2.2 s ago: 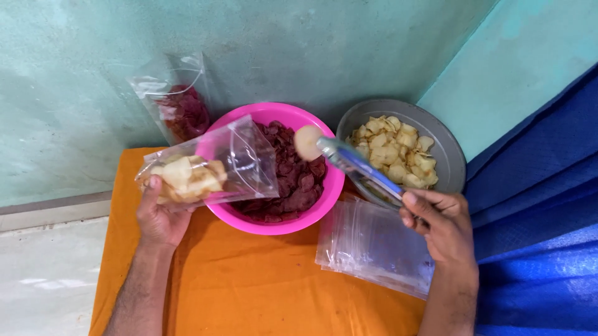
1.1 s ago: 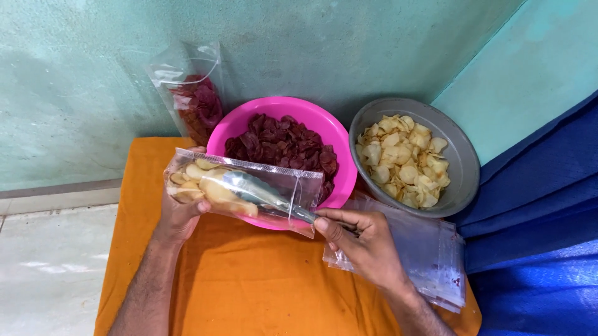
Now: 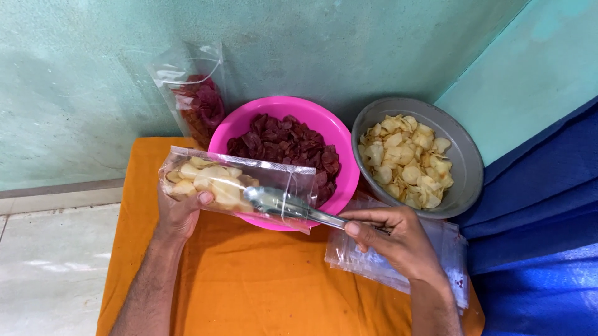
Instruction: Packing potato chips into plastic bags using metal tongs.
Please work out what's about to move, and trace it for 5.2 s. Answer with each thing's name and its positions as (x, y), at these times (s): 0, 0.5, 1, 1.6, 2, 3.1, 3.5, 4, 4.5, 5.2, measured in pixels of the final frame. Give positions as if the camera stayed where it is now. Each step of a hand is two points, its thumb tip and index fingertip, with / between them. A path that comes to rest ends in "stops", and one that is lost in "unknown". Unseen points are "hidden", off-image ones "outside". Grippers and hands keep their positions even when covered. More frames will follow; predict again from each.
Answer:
metal tongs: (313, 214) (298, 213) (296, 217) (305, 215) (301, 213) (347, 199) (427, 155) (418, 185) (438, 170) (417, 162)
clear plastic bag of yellow chips: (238, 187) (249, 190) (243, 190) (245, 189) (247, 189) (235, 175) (193, 143) (200, 145) (206, 148) (212, 146)
round yellow potato chip: (225, 190) (222, 191) (217, 187) (218, 191) (214, 185) (210, 176) hidden hidden hidden (175, 149)
left hand: (211, 195)/(205, 155) (219, 208)/(209, 155) (219, 202)/(213, 165) (213, 211)/(203, 153) (225, 209)/(208, 158) (214, 195)/(201, 156) (131, 161)/(170, 153) (143, 160)/(174, 147) (148, 159)/(178, 147) (177, 170)/(183, 146)
right hand: (346, 228)/(337, 217) (330, 227)/(325, 215) (324, 237)/(322, 214) (333, 234)/(331, 211) (328, 233)/(326, 210) (377, 220)/(373, 199) (431, 171)/(451, 167) (421, 204)/(443, 183) (441, 185)/(459, 175) (435, 184)/(446, 170)

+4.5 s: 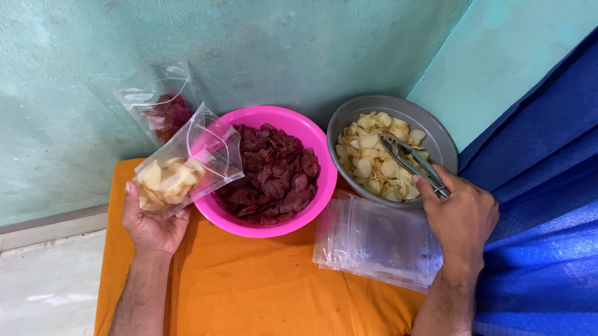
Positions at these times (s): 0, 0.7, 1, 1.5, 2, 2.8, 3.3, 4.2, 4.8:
metal tongs: (415, 163) (392, 158) (344, 177) (311, 203) (326, 209) (307, 210) (313, 202) (417, 152) (423, 155)
clear plastic bag of yellow chips: (189, 166) (195, 163) (204, 170) (218, 183) (211, 185) (215, 190) (215, 189) (185, 167) (185, 166)
round yellow potato chip: hidden (158, 170) (173, 178) (191, 187) (189, 188) (196, 191) (196, 191) (153, 170) (152, 170)
pale potato chip: hidden (335, 116) (278, 149) (252, 195) (247, 196) (242, 197) (247, 198) (211, 164) (210, 164)
left hand: (131, 183)/(161, 168) (162, 190)/(167, 166) (173, 196)/(162, 164) (185, 204)/(173, 162) (179, 204)/(166, 166) (182, 207)/(160, 159) (182, 206)/(156, 163) (120, 181)/(153, 160) (124, 182)/(155, 160)
right hand: (419, 177)/(435, 167) (411, 178)/(421, 163) (379, 198)/(383, 183) (324, 224)/(335, 196) (343, 223)/(346, 203) (325, 222)/(326, 204) (339, 221)/(339, 202) (414, 168)/(440, 156) (421, 168)/(442, 163)

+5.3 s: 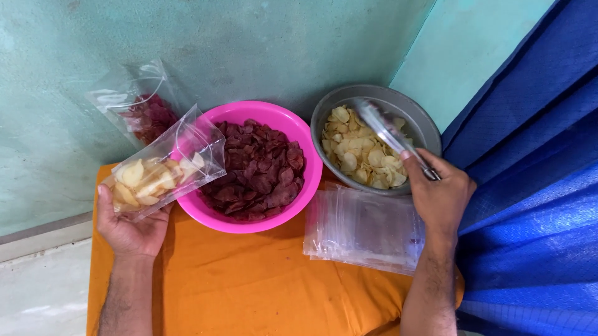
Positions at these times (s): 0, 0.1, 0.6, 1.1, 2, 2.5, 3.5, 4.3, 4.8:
metal tongs: (398, 140) (408, 141) (378, 152) (393, 152) (392, 153) (394, 147) (398, 147) (301, 196) (289, 202)
clear plastic bag of yellow chips: (166, 168) (165, 167) (165, 167) (165, 168) (165, 168) (167, 167) (166, 167) (197, 186) (202, 189)
round yellow potato chip: (132, 174) (132, 173) (131, 173) (131, 172) (130, 173) (132, 173) (132, 174) (173, 191) (180, 192)
pointed yellow potato chip: hidden hidden hidden hidden hidden hidden (348, 107) (224, 179) (217, 180)
left hand: (102, 186)/(133, 163) (103, 186)/(135, 162) (103, 186)/(130, 163) (106, 186)/(131, 162) (105, 186)/(132, 162) (104, 185)/(132, 162) (104, 185)/(132, 162) (132, 192)/(141, 166) (136, 193)/(138, 166)
right hand: (405, 153)/(416, 147) (411, 154)/(423, 154) (390, 161)/(399, 160) (393, 169)/(413, 149) (404, 174)/(409, 148) (398, 160)/(414, 150) (406, 162)/(418, 154) (323, 207)/(327, 190) (308, 213)/(310, 196)

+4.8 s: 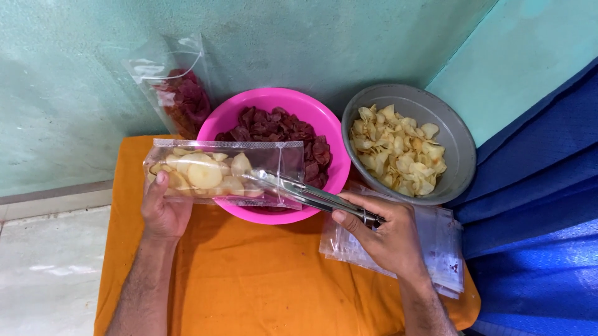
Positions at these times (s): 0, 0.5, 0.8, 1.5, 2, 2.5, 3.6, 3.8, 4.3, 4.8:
metal tongs: (316, 198) (391, 157) (430, 158) (418, 165) (343, 186) (293, 203) (431, 148) (420, 156) (440, 158) (423, 143)
clear plastic bag of yellow chips: (225, 173) (201, 154) (196, 150) (196, 150) (208, 157) (242, 185) (200, 154) stops
round yellow potato chip: (204, 174) (170, 158) (164, 154) (164, 154) (181, 159) (220, 183) (167, 157) stops
pointed yellow potato chip: (241, 165) (215, 151) (207, 148) (207, 149) (223, 153) hidden hidden hidden hidden hidden
left hand: (162, 170)/(165, 141) (135, 163)/(161, 142) (131, 161)/(156, 140) (132, 160)/(156, 140) (142, 163)/(167, 140) (180, 180)/(191, 153) (132, 163)/(167, 143) (135, 163)/(165, 142) (134, 157)/(157, 142) (134, 157)/(156, 141)
right hand: (335, 211)/(338, 194) (412, 183)/(420, 164) (435, 175)/(454, 169) (421, 182)/(442, 171) (362, 211)/(377, 192) (314, 226)/(325, 204) (432, 174)/(460, 160) (419, 179)/(443, 164) (438, 170)/(460, 161) (430, 162)/(444, 147)

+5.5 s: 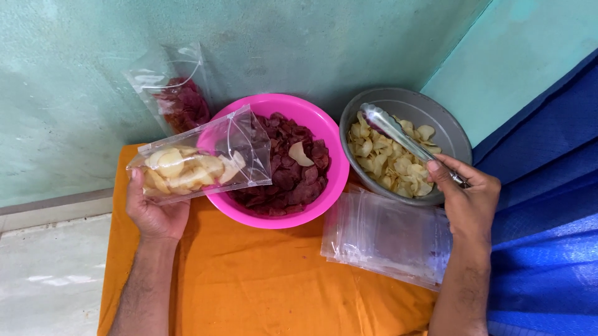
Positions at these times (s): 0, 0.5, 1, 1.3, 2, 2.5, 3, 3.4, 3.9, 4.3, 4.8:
metal tongs: (413, 147) (360, 182) (344, 182) (358, 164) (310, 179) (294, 178) (353, 143) (441, 136) (425, 140) (434, 139) (426, 142)
clear plastic bag of yellow chips: (202, 160) (200, 158) (200, 155) (200, 156) (219, 174) (221, 172) (203, 156) (192, 145) stops
round yellow potato chip: (170, 162) (170, 161) (169, 160) (169, 161) (195, 176) (196, 175) (170, 161) hidden hidden hidden hidden
curved yellow potato chip: (299, 154) (299, 154) (296, 144) (284, 125) (228, 158) (216, 153) hidden hidden hidden hidden hidden
left hand: (136, 169)/(160, 148) (133, 169)/(157, 147) (133, 169)/(155, 149) (129, 164)/(152, 151) (155, 172)/(170, 146) (153, 171)/(168, 144) (130, 165)/(154, 144) (142, 163)/(176, 146) (146, 165)/(180, 142) (145, 166)/(177, 142) (146, 165)/(175, 143)
right hand: (429, 162)/(436, 153) (364, 206)/(377, 177) (354, 199)/(365, 182) (388, 182)/(390, 170) (333, 195)/(337, 177) (315, 192)/(315, 171) (379, 162)/(390, 136) (446, 149)/(463, 145) (428, 153)/(446, 138) (436, 151)/(456, 143) (430, 155)/(444, 142)

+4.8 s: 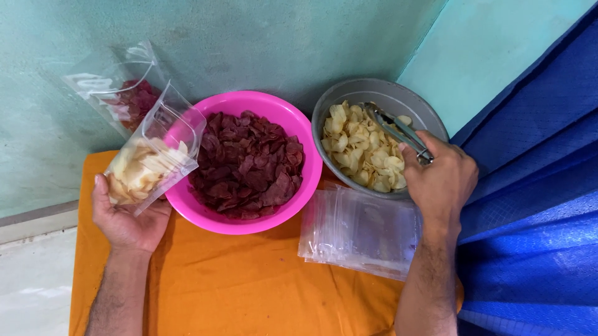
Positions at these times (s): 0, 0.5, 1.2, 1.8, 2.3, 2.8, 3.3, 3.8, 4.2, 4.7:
metal tongs: (400, 133) (350, 137) (279, 171) (281, 176) (263, 177) (306, 175) (259, 204) (305, 180) (265, 210) (313, 166)
clear plastic bag of yellow chips: (156, 154) (169, 159) (184, 167) (184, 172) (187, 173) (180, 169) (200, 193) (180, 177) (197, 193) (176, 172)
round yellow potato chip: hidden (132, 167) (159, 175) (162, 180) (160, 181) (150, 179) (173, 193) (155, 184) (170, 196) (148, 179)
small yellow potato chip: hidden (269, 100) (203, 147) (200, 150) hidden hidden hidden hidden hidden hidden
left hand: (100, 176)/(135, 150) (94, 179)/(130, 152) (109, 183)/(127, 157) (111, 182)/(124, 158) (110, 184)/(130, 157) (100, 182)/(126, 154) (122, 191)/(135, 165) (101, 184)/(117, 161) (116, 189)/(127, 168) (95, 181)/(106, 161)
right hand: (405, 147)/(417, 133) (379, 155)/(382, 138) (297, 187)/(303, 168) (298, 193)/(304, 178) (290, 193)/(295, 173) (317, 188)/(322, 166) (282, 220)/(282, 196) (330, 199)/(334, 171) (288, 224)/(282, 198) (340, 188)/(345, 154)

